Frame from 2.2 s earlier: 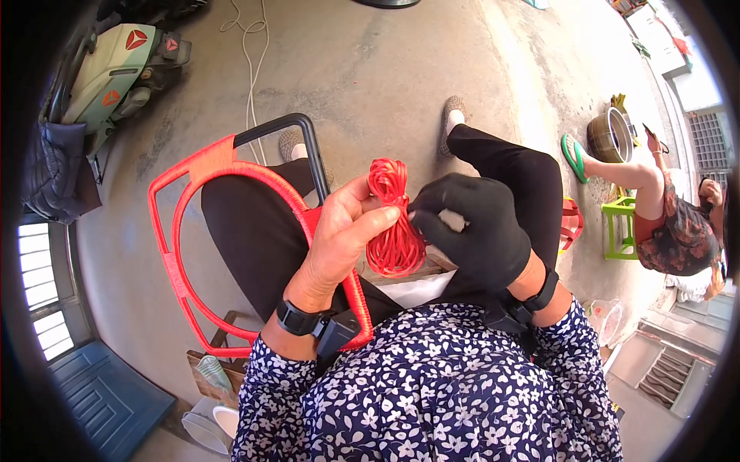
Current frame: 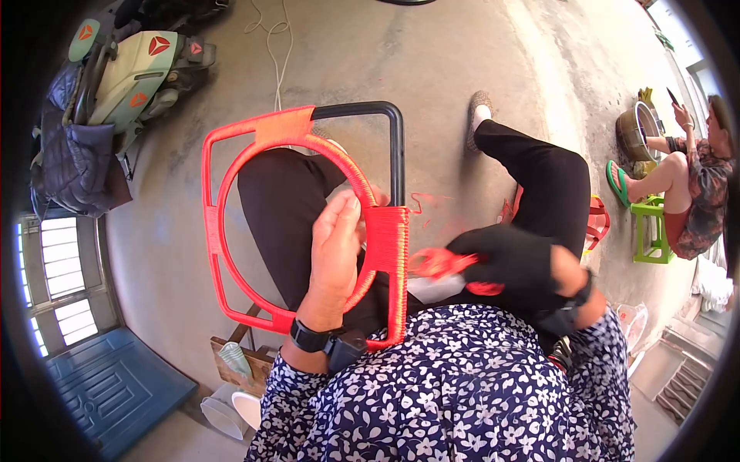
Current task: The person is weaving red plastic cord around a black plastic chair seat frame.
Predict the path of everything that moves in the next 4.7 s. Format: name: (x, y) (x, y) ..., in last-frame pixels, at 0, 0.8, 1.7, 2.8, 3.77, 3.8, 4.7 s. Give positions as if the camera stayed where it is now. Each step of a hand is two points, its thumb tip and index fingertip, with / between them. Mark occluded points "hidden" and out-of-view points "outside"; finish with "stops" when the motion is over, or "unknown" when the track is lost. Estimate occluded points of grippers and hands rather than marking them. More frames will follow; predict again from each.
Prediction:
bundle of red plastic cord: (453, 264) (403, 218) (420, 137) (426, 138) (608, 228) (612, 227) (468, 240)
left hand: (363, 203)/(375, 192) (334, 243)/(306, 218) (362, 213)/(362, 204) (372, 207)/(374, 196) (357, 209)/(364, 208) (357, 209)/(364, 208) (361, 207)/(382, 208)
right hand: (470, 278)/(451, 256) (387, 226)/(379, 189) (392, 127)/(394, 120) (406, 134)/(408, 121) (627, 191)/(612, 168) (633, 191)/(618, 169) (463, 213)/(460, 227)

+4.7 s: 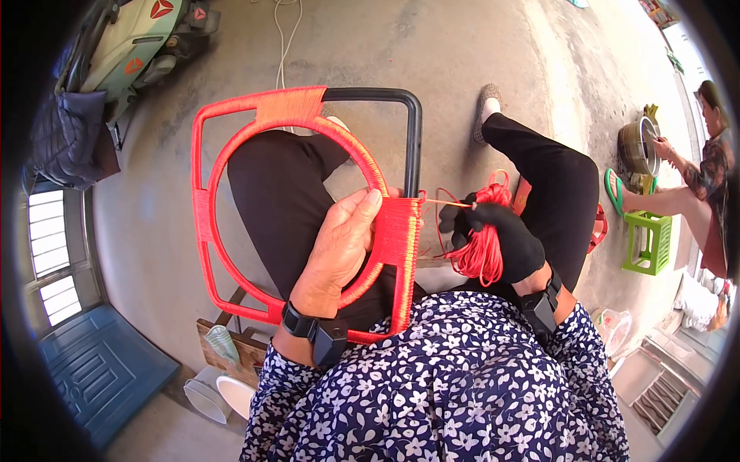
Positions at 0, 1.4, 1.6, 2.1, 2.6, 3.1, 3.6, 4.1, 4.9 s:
bundle of red plastic cord: (483, 237) (495, 197) (507, 200) (470, 244) (491, 208) (452, 232) (394, 313) (424, 291) (459, 291)
black chair seat frame wrapped in red cord: (305, 211) (303, 203) (278, 221) (243, 269) (286, 241) (302, 212) (164, 231) (167, 204) (364, 192)
left hand: (375, 192)/(396, 195) (387, 204)/(399, 192) (293, 209)/(314, 181) (186, 294)/(245, 248) (290, 225)/(321, 204) (344, 183)/(363, 175) (131, 274)/(160, 245) (128, 279)/(184, 169) (345, 209)/(403, 167)
right hand: (480, 208)/(476, 222) (489, 162)/(478, 169) (498, 178)/(482, 170) (459, 249)/(441, 243) (499, 183)/(461, 178) (429, 243)/(415, 235) (383, 342)/(363, 317) (390, 329)/(391, 298) (405, 305)/(389, 233)

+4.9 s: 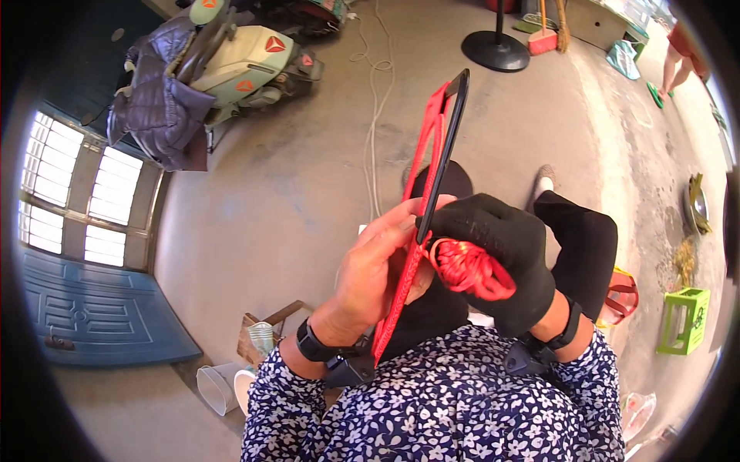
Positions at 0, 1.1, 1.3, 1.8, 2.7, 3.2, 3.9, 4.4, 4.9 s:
bundle of red plastic cord: (467, 268) (521, 251) (511, 246) (506, 243) (428, 208) (411, 239) (373, 284) (410, 270) (394, 295)
black chair seat frame wrapped in red cord: (423, 210) (420, 220) (424, 222) (427, 220) (390, 233) (356, 238) (362, 238) stops
left hand: (411, 213)/(448, 202) (453, 227)/(465, 236) (443, 224)/(458, 229) (443, 223)/(460, 223) (377, 215)/(395, 234) (327, 238)/(358, 244) (316, 258)/(358, 245) (330, 250)/(373, 260) (327, 248)/(373, 255)
right hand: (434, 278)/(431, 220) (483, 260)/(480, 247) (472, 251)/(475, 233) (470, 253)/(472, 236) (407, 215)/(410, 212) (373, 247)/(370, 231) (377, 276)/(358, 242) (381, 292)/(369, 254) (380, 286)/(363, 257)

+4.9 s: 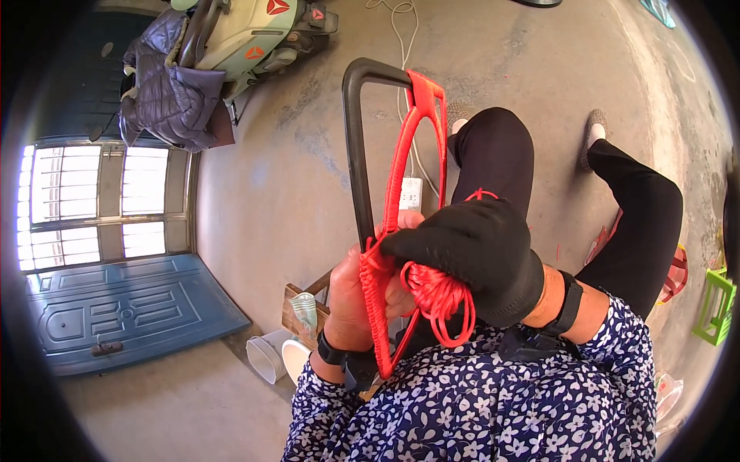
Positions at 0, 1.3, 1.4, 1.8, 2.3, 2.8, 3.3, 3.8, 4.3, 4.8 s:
bundle of red plastic cord: (437, 291) (451, 264) (466, 280) (543, 220) (573, 230) (580, 239) (582, 233) (579, 234) (590, 223) (492, 221)
black chair seat frame wrapped in red cord: (399, 211) (414, 212) (425, 214) (440, 209) (430, 202) (430, 198) (435, 196) (434, 196) (433, 194) (375, 216)
left hand: (354, 228)/(411, 229) (373, 238)/(424, 228) (390, 231)/(433, 222) (457, 210)/(478, 217) (488, 208)/(507, 198) (488, 203)/(505, 204) (500, 205)/(517, 194) (509, 211)/(520, 205) (498, 204)/(512, 204) (322, 210)/(388, 198)
right hand: (420, 277)/(396, 246) (435, 263)/(423, 223) (447, 273)/(435, 237) (500, 231)/(506, 208) (542, 224)/(544, 232) (596, 193)/(586, 204) (602, 185)/(594, 199) (597, 183)/(590, 200) (595, 188)/(591, 198) (455, 250)/(444, 229)

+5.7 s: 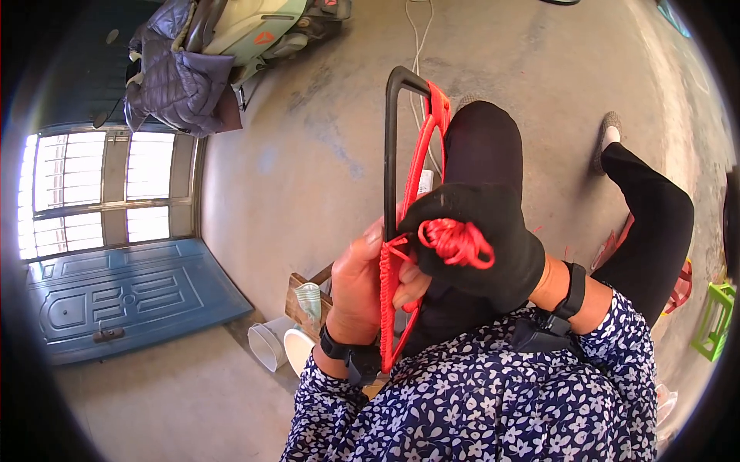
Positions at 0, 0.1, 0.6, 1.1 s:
bundle of red plastic cord: (454, 241) (460, 232) (473, 213) (492, 272)
black chair seat frame wrapped in red cord: (410, 211) (414, 212) (433, 214) (429, 213)
left hand: (371, 231)/(423, 216) (376, 232)/(428, 208) (409, 236)/(451, 196) (405, 221)/(443, 208)
right hand: (419, 259)/(414, 224) (424, 258)/(421, 226) (445, 242)/(450, 216) (459, 261)/(445, 234)

